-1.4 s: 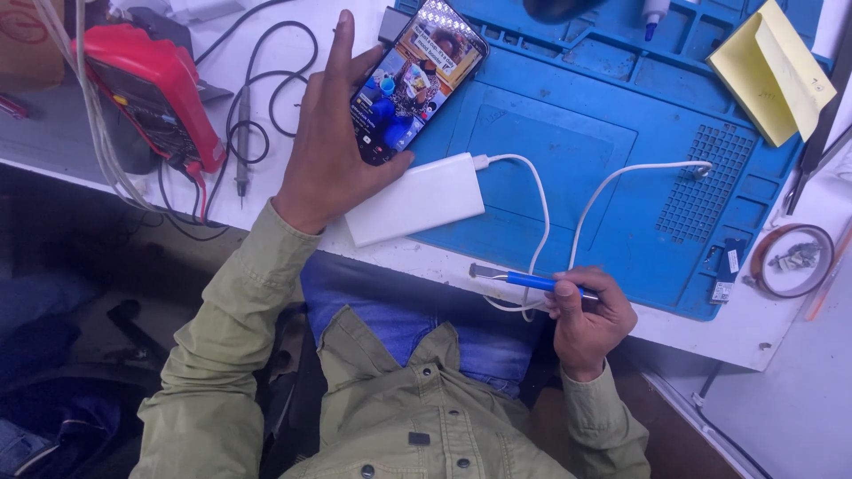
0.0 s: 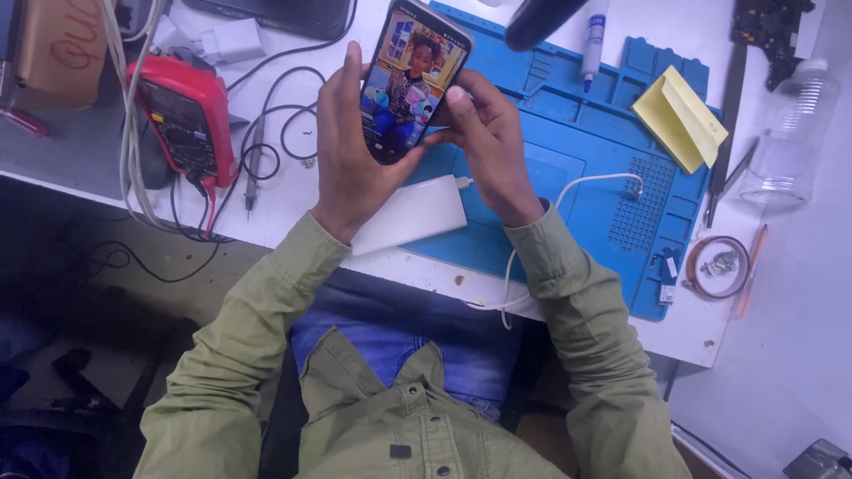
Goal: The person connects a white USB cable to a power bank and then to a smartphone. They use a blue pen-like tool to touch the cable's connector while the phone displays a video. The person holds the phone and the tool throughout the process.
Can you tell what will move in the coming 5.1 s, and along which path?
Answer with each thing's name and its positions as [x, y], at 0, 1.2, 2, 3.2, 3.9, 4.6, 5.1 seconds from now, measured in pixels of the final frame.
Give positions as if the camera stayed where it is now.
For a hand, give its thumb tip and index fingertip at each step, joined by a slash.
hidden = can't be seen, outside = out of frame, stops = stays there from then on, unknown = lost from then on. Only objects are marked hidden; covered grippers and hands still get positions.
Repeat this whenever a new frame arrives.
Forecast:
black smartphone: [413, 82] [411, 95] [399, 99] stops
left hand: [429, 134]/[349, 57] [391, 144]/[395, 82] [393, 147]/[387, 85] [378, 152]/[384, 84] [381, 139]/[383, 84] [385, 134]/[384, 86] [386, 134]/[385, 86]
right hand: [452, 92]/[430, 75] [454, 103]/[432, 77] [465, 93]/[440, 92] [448, 104]/[434, 109] stops

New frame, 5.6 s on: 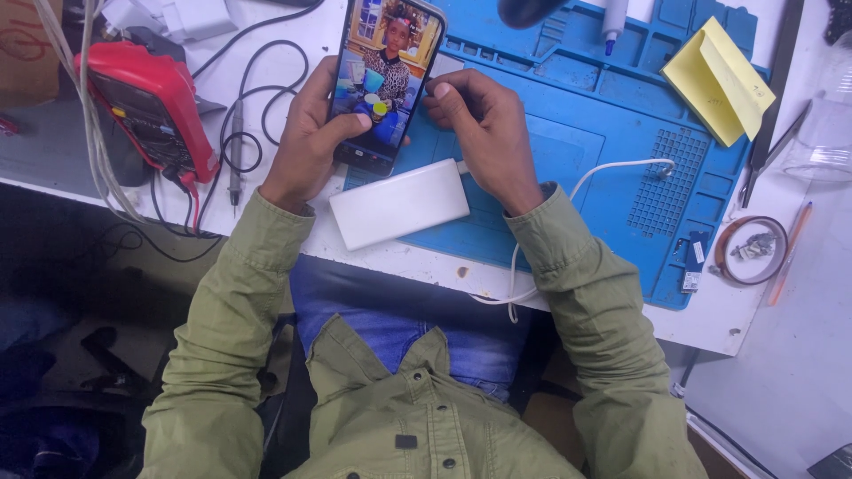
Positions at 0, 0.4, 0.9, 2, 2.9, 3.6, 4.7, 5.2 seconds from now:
black smartphone: [383, 81] [383, 82] [383, 81] [384, 84] [385, 83] [367, 103] hidden [386, 116]
left hand: [373, 117]/[370, 65] [370, 111]/[369, 63] [369, 110]/[369, 63] [337, 78]/[374, 67] [371, 125]/[372, 70] [324, 107]/[361, 64] unknown
right hand: [440, 88]/[429, 91] [441, 88]/[428, 89] [440, 87]/[429, 90] [441, 89]/[428, 90] [439, 87]/[427, 92] [609, 346]/[577, 310] unknown

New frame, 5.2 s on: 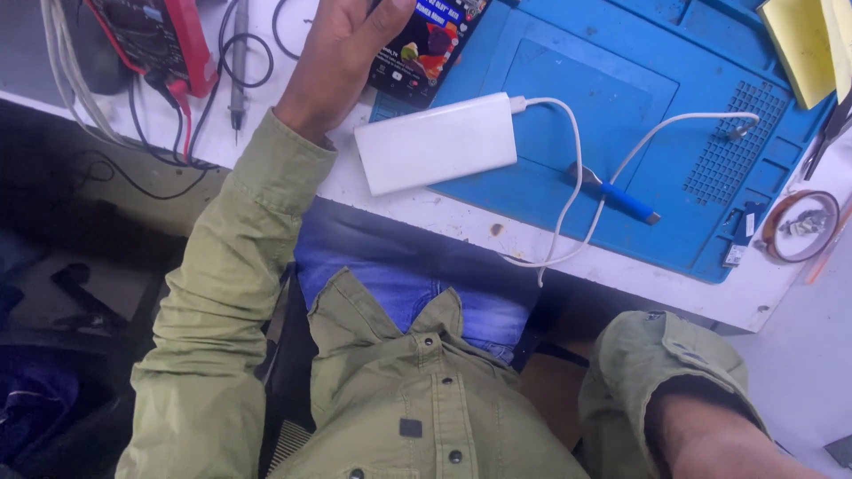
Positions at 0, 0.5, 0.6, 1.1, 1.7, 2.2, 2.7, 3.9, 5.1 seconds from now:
black smartphone: [429, 27] [434, 18] [432, 17] outside outside outside outside outside outside
blue pen-like pry tool: [618, 197] [618, 197] [618, 197] [597, 204] [636, 217] [643, 223] [672, 244] [657, 234] [657, 237]
left hand: [405, 1]/outside [405, 9]/outside [410, 18]/outside [407, 46]/outside [411, 38]/outside [414, 40]/outside stops

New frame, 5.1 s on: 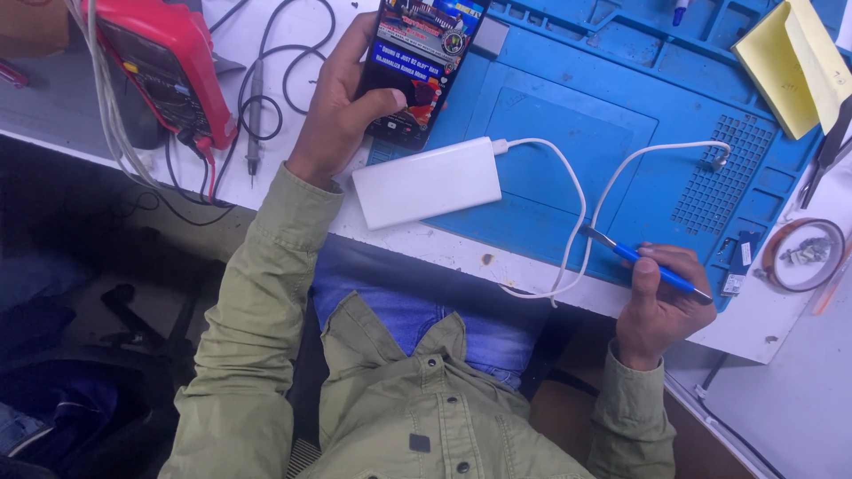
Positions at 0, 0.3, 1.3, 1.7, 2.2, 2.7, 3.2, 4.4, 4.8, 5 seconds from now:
left hand: [406, 93]/[404, 20] [405, 94]/[403, 18] [406, 95]/[400, 17] [406, 95]/[401, 18] [407, 95]/[398, 14] [407, 95]/[400, 15] [406, 96]/[400, 16] [404, 74]/[399, 7] [387, 53]/outside [389, 61]/[400, 1]
right hand: [648, 256]/[648, 253] [651, 260]/[650, 255] [636, 259]/[640, 256] [633, 260]/[640, 256] [634, 261]/[639, 257] [630, 263]/[637, 257] [632, 266]/[638, 257] [626, 263]/[632, 258] stops

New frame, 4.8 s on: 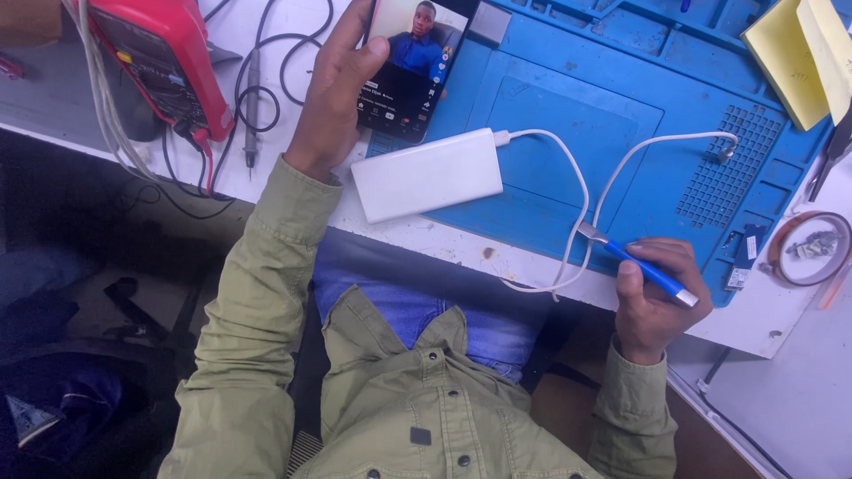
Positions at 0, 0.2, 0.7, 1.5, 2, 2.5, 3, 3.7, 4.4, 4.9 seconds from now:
black smartphone: [414, 52] [415, 50] [415, 51] [387, 57] [391, 56] [394, 48] [389, 43] [385, 35] [391, 36] [392, 37]
left hand: [384, 40]/outside [386, 49]/outside [402, 80]/outside [416, 88]/outside [394, 66]/outside [375, 33]/outside [350, 46]/outside [372, 77]/outside [349, 31]/outside [383, 69]/outside

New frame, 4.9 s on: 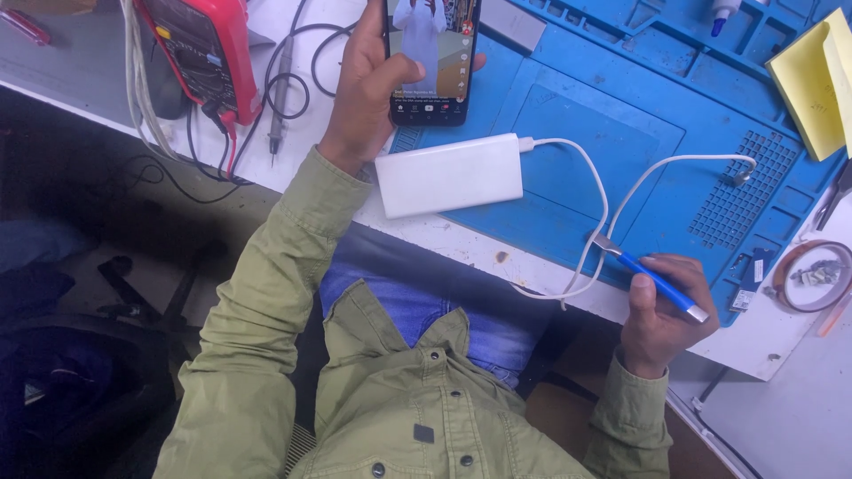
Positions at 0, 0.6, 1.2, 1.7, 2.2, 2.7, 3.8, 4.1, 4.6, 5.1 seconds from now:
black smartphone: [433, 35] [433, 36] [433, 38] [433, 39] [429, 27] [432, 26] [431, 29] [431, 28] [439, 15] [438, 11]
left hand: [421, 65]/outside [426, 72]/outside [426, 71]/outside [427, 70]/outside [413, 34]/outside [426, 53]/outside [416, 43]/outside [411, 43]/outside [419, 44]/outside [420, 46]/outside

